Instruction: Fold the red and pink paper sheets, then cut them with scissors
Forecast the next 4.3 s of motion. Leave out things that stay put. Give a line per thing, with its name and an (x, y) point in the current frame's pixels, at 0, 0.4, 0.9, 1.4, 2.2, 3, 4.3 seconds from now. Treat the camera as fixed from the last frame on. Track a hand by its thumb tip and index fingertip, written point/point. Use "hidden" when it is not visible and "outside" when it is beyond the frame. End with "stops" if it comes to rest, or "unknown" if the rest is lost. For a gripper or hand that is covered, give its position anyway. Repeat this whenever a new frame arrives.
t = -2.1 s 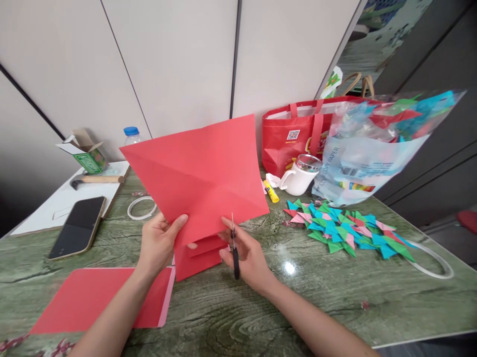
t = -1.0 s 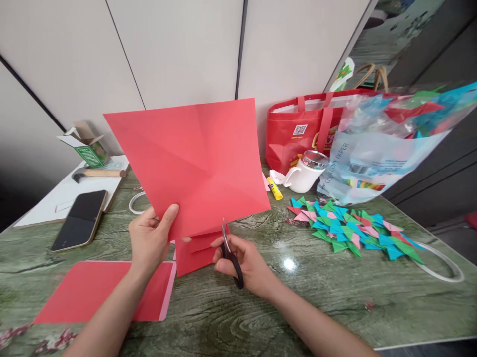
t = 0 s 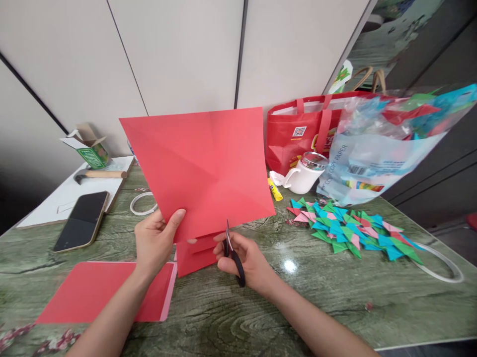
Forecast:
creased red paper sheet: (206, 172) (208, 181) (209, 183) (207, 181) stops

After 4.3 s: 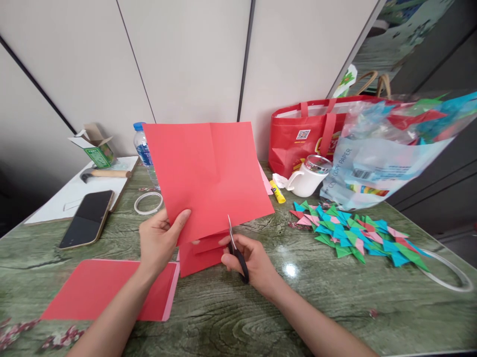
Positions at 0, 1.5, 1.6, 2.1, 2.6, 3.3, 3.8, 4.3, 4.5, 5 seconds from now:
creased red paper sheet: (209, 178) (216, 183) (216, 183) (216, 178) (216, 180) (217, 182) (225, 185) stops
left hand: (187, 213)/(188, 209) (192, 216)/(194, 210) (193, 216)/(194, 210) (190, 216)/(190, 214) (190, 217)/(191, 214) (190, 216)/(192, 213) (196, 220)/(197, 220) stops
right hand: (221, 259)/(222, 250) (222, 256)/(225, 247) (222, 256)/(224, 246) (222, 257)/(227, 248) (223, 257)/(225, 247) (222, 256)/(225, 250) (221, 258)/(230, 253) stops

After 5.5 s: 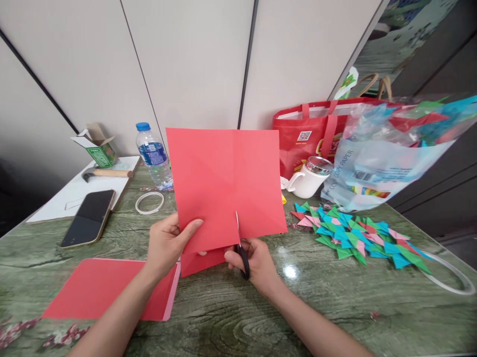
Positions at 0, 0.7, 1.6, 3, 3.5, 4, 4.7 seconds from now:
creased red paper sheet: (227, 186) (231, 190) (233, 192) (206, 194) (211, 195) (213, 195) (221, 204)
black-handled scissors: (240, 247) (243, 248) (244, 249) (235, 257) (235, 250) (238, 252) (243, 248)
left hand: (200, 221)/(201, 219) (203, 223)/(204, 223) (205, 225)/(203, 222) (183, 207)/(185, 205) (189, 210)/(189, 209) (195, 212)/(193, 213) (202, 221)/(202, 219)
right hand: (224, 255)/(230, 251) (226, 251)/(231, 255) (227, 253)/(231, 248) (229, 275)/(216, 232) (226, 266)/(219, 227) (226, 263)/(217, 233) (224, 264)/(225, 242)

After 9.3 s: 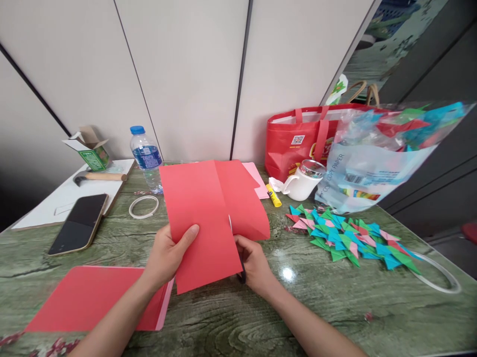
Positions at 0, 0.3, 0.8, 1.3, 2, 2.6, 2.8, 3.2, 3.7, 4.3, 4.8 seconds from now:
creased red paper sheet: (217, 215) (216, 215) (220, 217) (221, 218) (221, 218) (222, 219) (222, 218) (221, 218) (221, 219) (223, 222) (224, 222)
left hand: (197, 228)/(197, 226) (197, 228)/(198, 226) (204, 231)/(203, 229) (203, 230)/(202, 227) (204, 231)/(202, 229) (204, 232)/(204, 229) (204, 231)/(204, 229) (204, 231)/(203, 229) (204, 231)/(203, 229) (208, 234)/(207, 230) (208, 235)/(208, 232)
right hand: (217, 266)/(221, 251) (218, 265)/(222, 250) (220, 260)/(224, 244) (218, 263)/(223, 246) (220, 260)/(224, 248) (218, 262)/(223, 247) (220, 260)/(224, 246) (221, 260)/(223, 245) (221, 259)/(223, 246) (221, 258)/(226, 242) (222, 257)/(226, 242)

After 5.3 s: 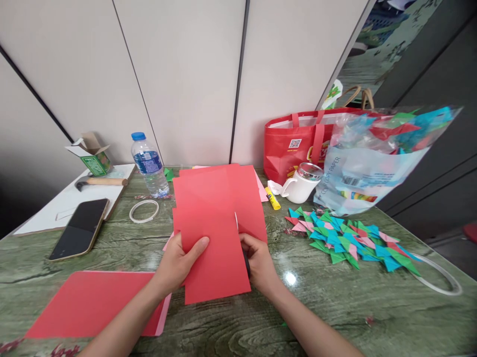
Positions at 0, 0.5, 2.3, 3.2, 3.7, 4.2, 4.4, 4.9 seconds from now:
creased red paper sheet: (223, 225) (222, 226) (201, 219) (215, 227) (215, 211) (218, 210) stops
black-handled scissors: (244, 252) (244, 254) (265, 239) (269, 222) (263, 227) (272, 221) (274, 219) (273, 217)
right hand: (222, 260)/(226, 246) (224, 256)/(227, 248) (249, 230)/(255, 218) (254, 226)/(252, 217) (247, 232)/(247, 218) (252, 228)/(255, 215) (256, 225)/(259, 214) (254, 226)/(260, 217)

